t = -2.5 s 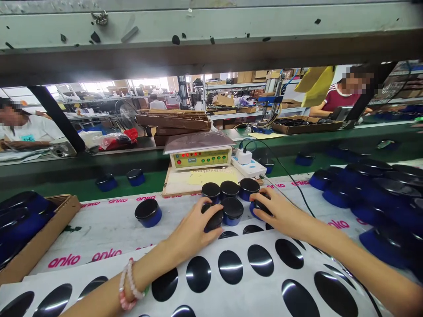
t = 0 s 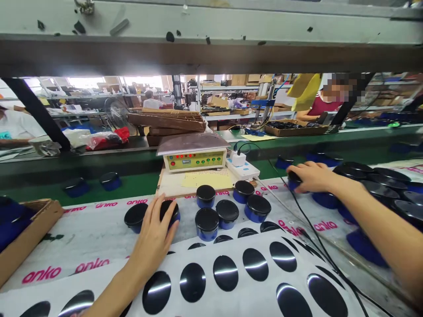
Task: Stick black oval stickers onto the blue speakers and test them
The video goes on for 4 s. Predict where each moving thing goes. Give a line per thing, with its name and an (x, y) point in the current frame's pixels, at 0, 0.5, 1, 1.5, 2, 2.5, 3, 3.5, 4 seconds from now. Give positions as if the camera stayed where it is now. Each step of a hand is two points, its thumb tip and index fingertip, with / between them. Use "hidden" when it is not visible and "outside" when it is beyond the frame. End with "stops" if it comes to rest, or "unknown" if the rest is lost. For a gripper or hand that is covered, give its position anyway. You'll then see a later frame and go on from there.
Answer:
blue speaker with black top: (169, 214) (168, 214) (168, 214) (168, 214) (168, 214) (223, 271) (224, 282) (222, 283) (220, 282)
blue speaker with black top: (207, 224) (211, 223) (215, 214) (218, 212) stops
blue speaker with black top: (295, 180) (310, 182) stops
black oval sticker: (255, 264) (255, 264) (255, 264) (257, 266) (271, 256) (266, 289) (227, 281) (225, 280) (222, 279)
left hand: (177, 223)/(178, 204) (216, 233)/(206, 204) (224, 236)/(213, 189) (225, 278)/(223, 235) (218, 301)/(219, 255) (231, 301)/(227, 244) outside/(223, 239) outside/(225, 244) outside/(227, 246)
right hand: (285, 176)/(286, 173) (255, 278)/(239, 257) (250, 224)/(240, 189) (264, 272)/(251, 266) (275, 260)/(281, 268) (273, 283)/(283, 294) (239, 264)/(247, 284) (236, 267)/(245, 286) (233, 265)/(245, 284)

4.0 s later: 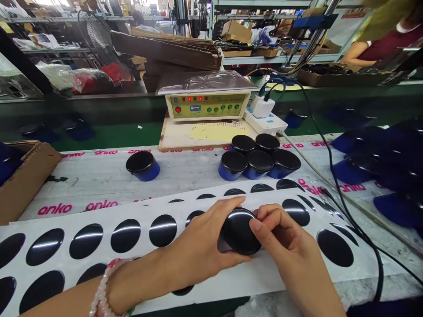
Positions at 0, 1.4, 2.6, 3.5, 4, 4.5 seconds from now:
blue speaker with black top: (143, 165) (143, 165) (258, 239) (258, 239) (260, 239) (266, 240)
blue speaker with black top: (238, 232) (133, 122) (110, 125) stops
black oval sticker: (242, 231) (130, 115) (126, 119) stops
black oval sticker: hidden (297, 251) (341, 257) (266, 238) stops
left hand: (253, 259)/(244, 199) (146, 125)/(142, 121) (269, 272)/(262, 217) (270, 273)/(262, 216) (266, 267)/(261, 211) (247, 260)/(301, 260)
right hand: (253, 218)/(263, 235) (292, 257)/(275, 234) (361, 246)/(358, 252) (276, 226)/(285, 242) (274, 226)/(284, 244) (318, 189)/(327, 211)

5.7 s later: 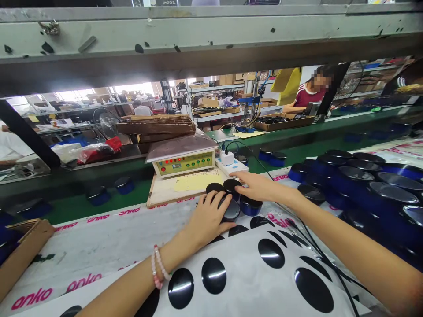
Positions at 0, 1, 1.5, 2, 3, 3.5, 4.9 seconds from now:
blue speaker with black top: (231, 210) (230, 268) (155, 213) (152, 214) stops
blue speaker with black top: (232, 186) (232, 186) (231, 186) (237, 179) (176, 218) (171, 218) (171, 218)
blue speaker with black top: (209, 206) (209, 206) (209, 206) (209, 214) (218, 220) stops
blue speaker with black top: hidden hidden hidden hidden hidden (238, 152) (291, 161)
left hand: (237, 223)/(234, 197) (221, 264)/(238, 223) (162, 215)/(154, 198) (215, 219)/(215, 202) (192, 214)/(189, 204) (224, 220)/(226, 206) (226, 222)/(225, 208)
right hand: (233, 188)/(229, 179) (223, 237)/(226, 243) (226, 189)/(224, 179) (233, 183)/(228, 175) (236, 164)/(231, 157) (250, 157)/(250, 152) (286, 162)/(285, 153)

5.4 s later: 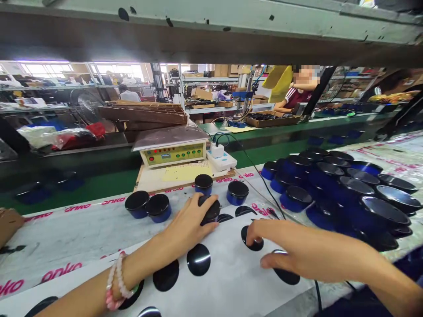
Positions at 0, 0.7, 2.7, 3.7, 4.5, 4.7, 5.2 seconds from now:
blue speaker with black top: (204, 185) (204, 185) (207, 253) (204, 255) (207, 264) (204, 265) (203, 264)
blue speaker with black top: (210, 210) (220, 208) (224, 205) stops
black oval sticker: (252, 238) (252, 238) hidden (217, 266) (215, 265) stops
left hand: (217, 226)/(220, 200) (228, 222)/(216, 195) (222, 285)/(217, 233) (197, 288)/(216, 242) (216, 304)/(208, 228) (217, 302)/(209, 229) (217, 301)/(210, 232)
right hand: (263, 256)/(251, 245) (263, 241)/(246, 242) unknown

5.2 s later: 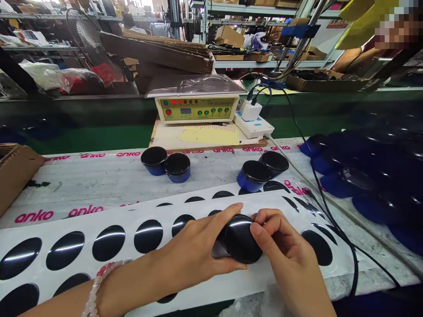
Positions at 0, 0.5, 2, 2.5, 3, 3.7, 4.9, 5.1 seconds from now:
blue speaker with black top: (238, 239) (238, 238) (132, 132) (89, 129) stops
blue speaker with black top: (177, 167) (177, 167) (177, 167) (248, 239) (250, 240) (250, 242) (173, 124) (116, 113)
blue speaker with black top: (254, 175) (254, 175) (254, 175) (254, 175) (254, 175) (254, 175) (249, 171) (233, 172)
black oval sticker: (243, 239) (242, 238) hidden (85, 124) stops
black oval sticker: (317, 247) (317, 247) hidden (336, 254) (305, 249) (256, 242) (170, 120) (114, 108)
left hand: (244, 270)/(243, 203) (241, 270)/(241, 198) (155, 135)/(160, 130) (259, 278)/(266, 221) (267, 284)/(257, 216) (268, 285)/(261, 217) (191, 149)/(191, 117) (131, 110)/(125, 97)

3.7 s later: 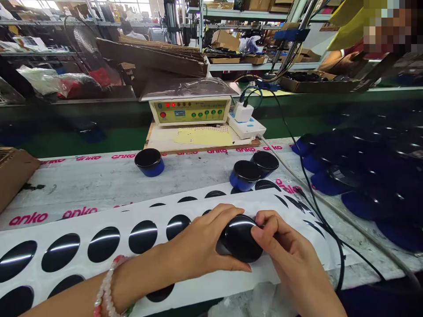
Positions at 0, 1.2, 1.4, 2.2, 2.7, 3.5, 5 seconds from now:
blue speaker with black top: (238, 239) (160, 126) (110, 116) (74, 126) stops
blue speaker with black top: (245, 175) (241, 171) (225, 172) (178, 183) (180, 199) (213, 242) (213, 240)
black oval sticker: (243, 238) (156, 122) (107, 112) (70, 120) stops
black oval sticker: (213, 225) (213, 225) (213, 225) (213, 225) (211, 230) (215, 243) (215, 239)
left hand: (254, 279)/(249, 214) (178, 150)/(179, 120) (125, 113)/(118, 101) (192, 204)/(176, 166) (187, 212)/(175, 185) (219, 283)/(219, 220) (220, 273)/(220, 221)
right hand: (255, 228)/(266, 242) (233, 177)/(228, 159) (230, 183)/(216, 172) (208, 185)/(192, 163) (218, 231)/(207, 234) (229, 220)/(235, 241) (209, 235)/(218, 220)

